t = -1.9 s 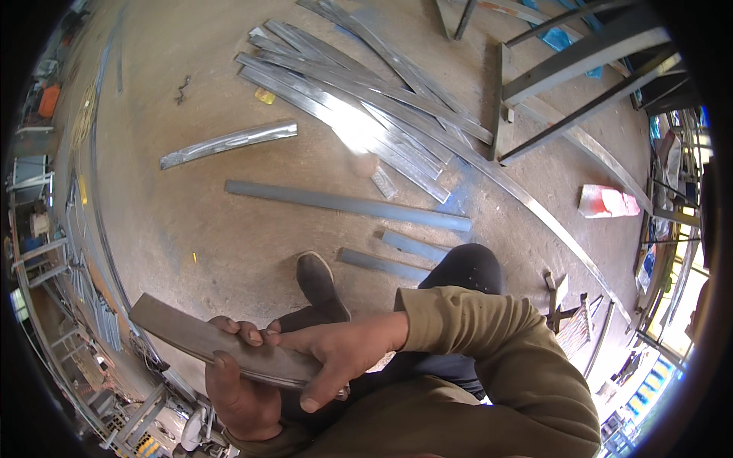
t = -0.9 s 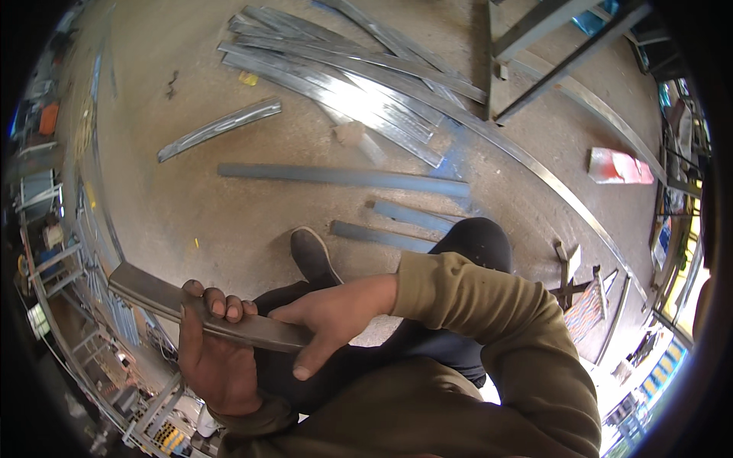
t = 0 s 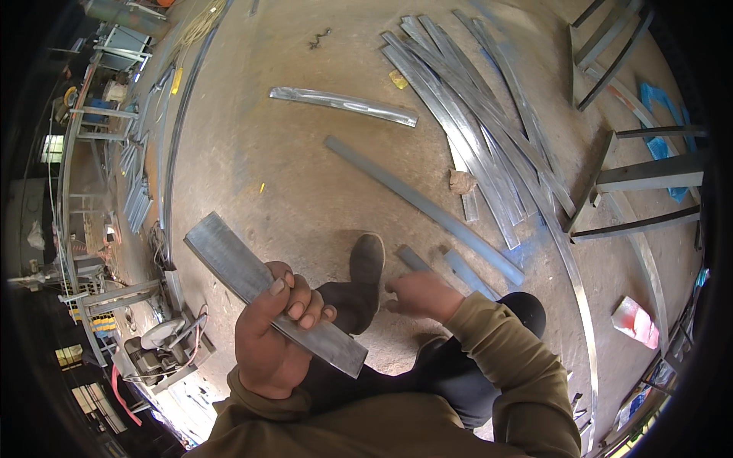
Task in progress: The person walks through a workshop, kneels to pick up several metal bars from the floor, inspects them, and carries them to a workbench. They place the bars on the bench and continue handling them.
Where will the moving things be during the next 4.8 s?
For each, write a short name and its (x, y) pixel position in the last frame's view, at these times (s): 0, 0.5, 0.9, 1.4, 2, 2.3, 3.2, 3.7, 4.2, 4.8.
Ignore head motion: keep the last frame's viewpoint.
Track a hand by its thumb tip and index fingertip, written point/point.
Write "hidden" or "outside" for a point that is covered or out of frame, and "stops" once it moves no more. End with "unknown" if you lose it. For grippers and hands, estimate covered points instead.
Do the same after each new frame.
stack of short flat steel bars: (270, 300) (270, 302) (275, 297) (285, 301) (288, 266) (292, 265) (333, 274) (313, 192) (355, 185) (336, 159)
left hand: (270, 281)/(286, 278) (272, 286)/(286, 282) (273, 278)/(285, 278) (269, 278)/(287, 274) (283, 244)/(292, 255) (289, 237)/(296, 252) (308, 224)/(322, 230) (333, 137)/(324, 157) (385, 146)/(370, 167) (359, 145)/(361, 133)
right hand: (388, 305)/(392, 293) (383, 298)/(386, 284) (382, 297)/(389, 284) (379, 295)/(383, 280) (381, 276)/(385, 264) (385, 268)/(389, 254) (384, 238)/(387, 233) (383, 222)/(380, 213) (358, 194)/(357, 189) (347, 185)/(350, 173)

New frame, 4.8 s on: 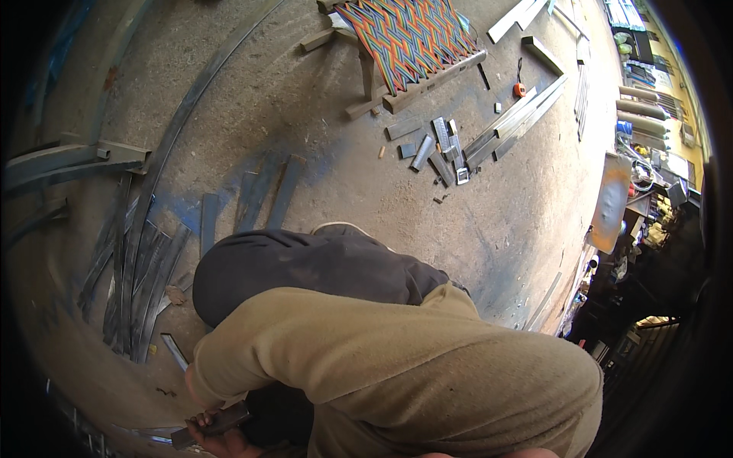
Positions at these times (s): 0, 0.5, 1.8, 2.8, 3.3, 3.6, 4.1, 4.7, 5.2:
stack of short flat steel bars: (212, 426) (204, 420) (195, 414) (194, 414) (195, 413) (195, 413) (195, 413) (194, 412) (183, 416)
left hand: (197, 424)/(192, 415) (188, 421)/(183, 410) (197, 416)/(172, 401) (190, 412)/(173, 399) (180, 408)/(178, 399) (172, 407)/(181, 403) (173, 408)/(179, 402) (182, 409)/(172, 398) (162, 433)/(163, 407)
right hand: (224, 396)/(219, 386) (217, 395)/(212, 385) (207, 389)/(203, 379) (206, 388)/(203, 380) (205, 388)/(204, 380) (205, 388)/(204, 380) (205, 388)/(205, 380) (206, 389)/(207, 383) (186, 397)/(185, 390)

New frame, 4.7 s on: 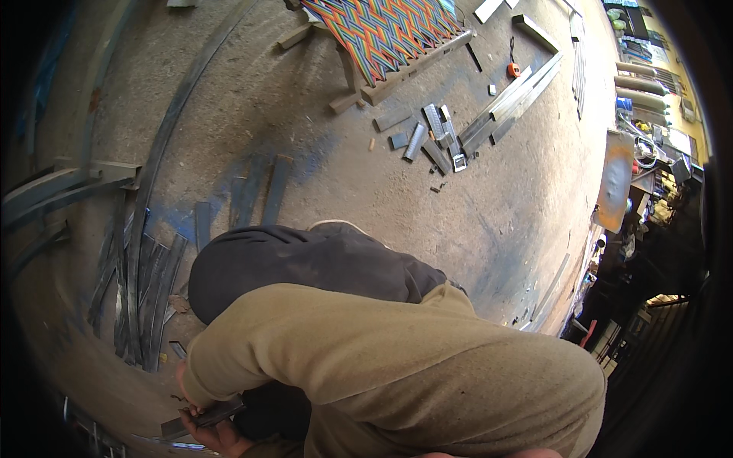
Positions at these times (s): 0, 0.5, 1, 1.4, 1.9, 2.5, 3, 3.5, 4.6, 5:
stack of short flat steel bars: (204, 417) (190, 422) (191, 435) (190, 425) (189, 423) (193, 431) (190, 428) (187, 425) stops
left hand: (192, 415)/(182, 404) (173, 440)/(171, 415) (176, 446)/(164, 418) (169, 437)/(155, 408) (171, 432)/(161, 404) (189, 437)/(185, 420) (183, 432)/(178, 419) (180, 434)/(172, 413) (170, 417)/(175, 406) (173, 421)/(179, 409)
right hand: (215, 394)/(215, 387) (192, 404)/(191, 397) (235, 415)/(179, 440) (241, 408)/(188, 435) (238, 406)/(186, 431) (229, 431)/(195, 419) (222, 426)/(194, 411) (219, 425)/(194, 412) (211, 428)/(210, 410) (211, 424)/(205, 407)

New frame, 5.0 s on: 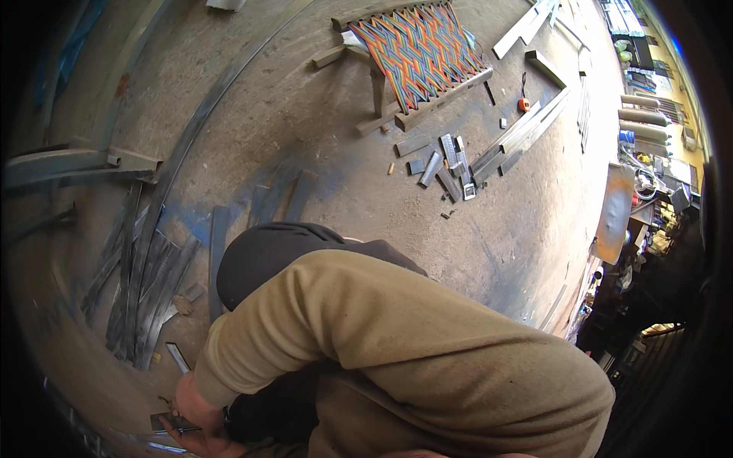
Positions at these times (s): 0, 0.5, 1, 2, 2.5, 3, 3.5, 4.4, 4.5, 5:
stack of short flat steel bars: (183, 423) (192, 423) (230, 456) outside outside outside outside outside outside outside
bunch of long shiny flat steel bars: (160, 303) (160, 303) (160, 303) (155, 289) (154, 301) (159, 288) (159, 291) (162, 289) (160, 289) (154, 306)
left hand: (166, 421)/(173, 410) (175, 421)/(185, 415) outside/(212, 448) outside outside outside stops
right hand: (209, 428)/(203, 411) (227, 426)/(199, 404) (245, 419)/(235, 413) (201, 237)/(181, 226) (178, 250)/(167, 244) (186, 223)/(184, 215) (185, 231)/(184, 228) (185, 230)/(190, 226) (186, 230)/(187, 216) (192, 270)/(161, 263)

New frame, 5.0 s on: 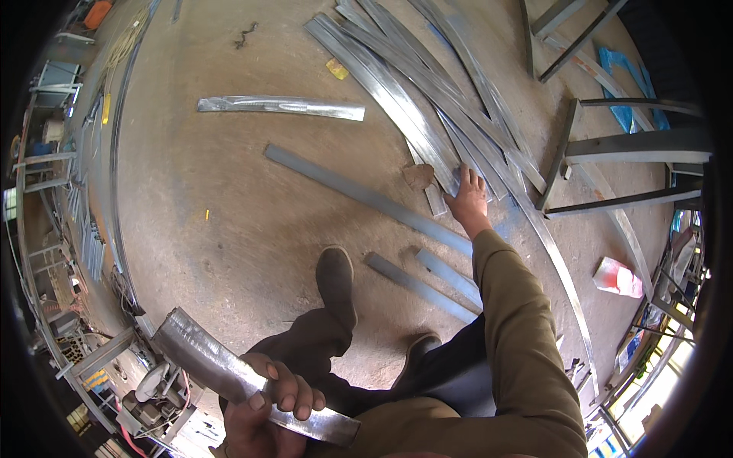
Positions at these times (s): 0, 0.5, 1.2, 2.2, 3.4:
stack of short flat steel bars: (246, 387) (238, 381) (243, 380) (273, 406) (249, 389)
bunch of long shiny flat steel bars: (395, 101) (394, 98) (388, 96) (409, 107) (492, 240)
left hand: (257, 401)/(275, 370) (252, 399)/(270, 369) (255, 400)/(275, 369) (264, 414)/(277, 386) (234, 337)/(245, 350)
right hand: (446, 197)/(465, 164) (444, 199)/(465, 168) (445, 198)/(458, 167) (459, 203)/(469, 185) (553, 384)/(572, 364)

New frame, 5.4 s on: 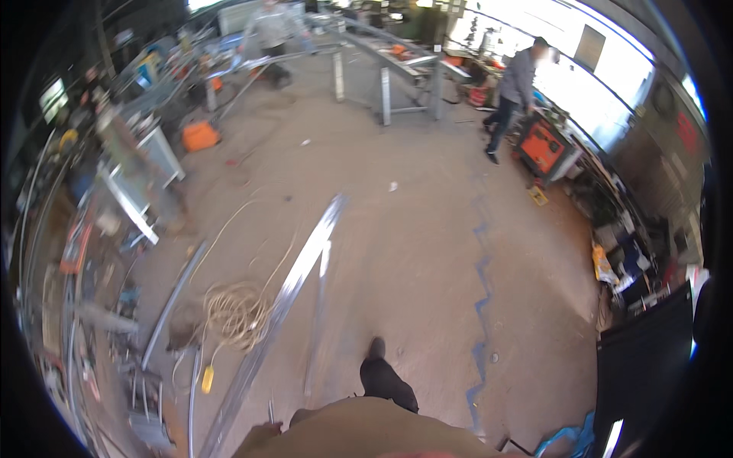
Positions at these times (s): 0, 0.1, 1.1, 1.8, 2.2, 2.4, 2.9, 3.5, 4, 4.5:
stack of short flat steel bars: (271, 421) (280, 396) (316, 193) (320, 150) (309, 102) (311, 82) (297, 57) (277, 54) (276, 55) (260, 56)
bunch of long shiny flat steel bars: hidden hidden (423, 218) (398, 126) (358, 90) (334, 74) (301, 60) (280, 54) (278, 56) (264, 57)
left hand: (283, 420)/(281, 426) (292, 386)/(289, 392) (331, 192)/(327, 196) (324, 147)/(323, 152) (310, 98)/(311, 102) (310, 78)/(312, 81) (295, 55)/(297, 56) (277, 52)/(278, 54) (275, 53)/(276, 55) (260, 54)/(261, 56)
right hand: (429, 409)/(441, 408) (435, 371)/(445, 371) (433, 222)/(441, 230) (404, 119)/(409, 122) (379, 90)/(383, 92) (357, 74)/(360, 75) (333, 56)/(331, 56) (308, 52)/(307, 51) (306, 52)/(305, 52) (287, 58)/(288, 59)

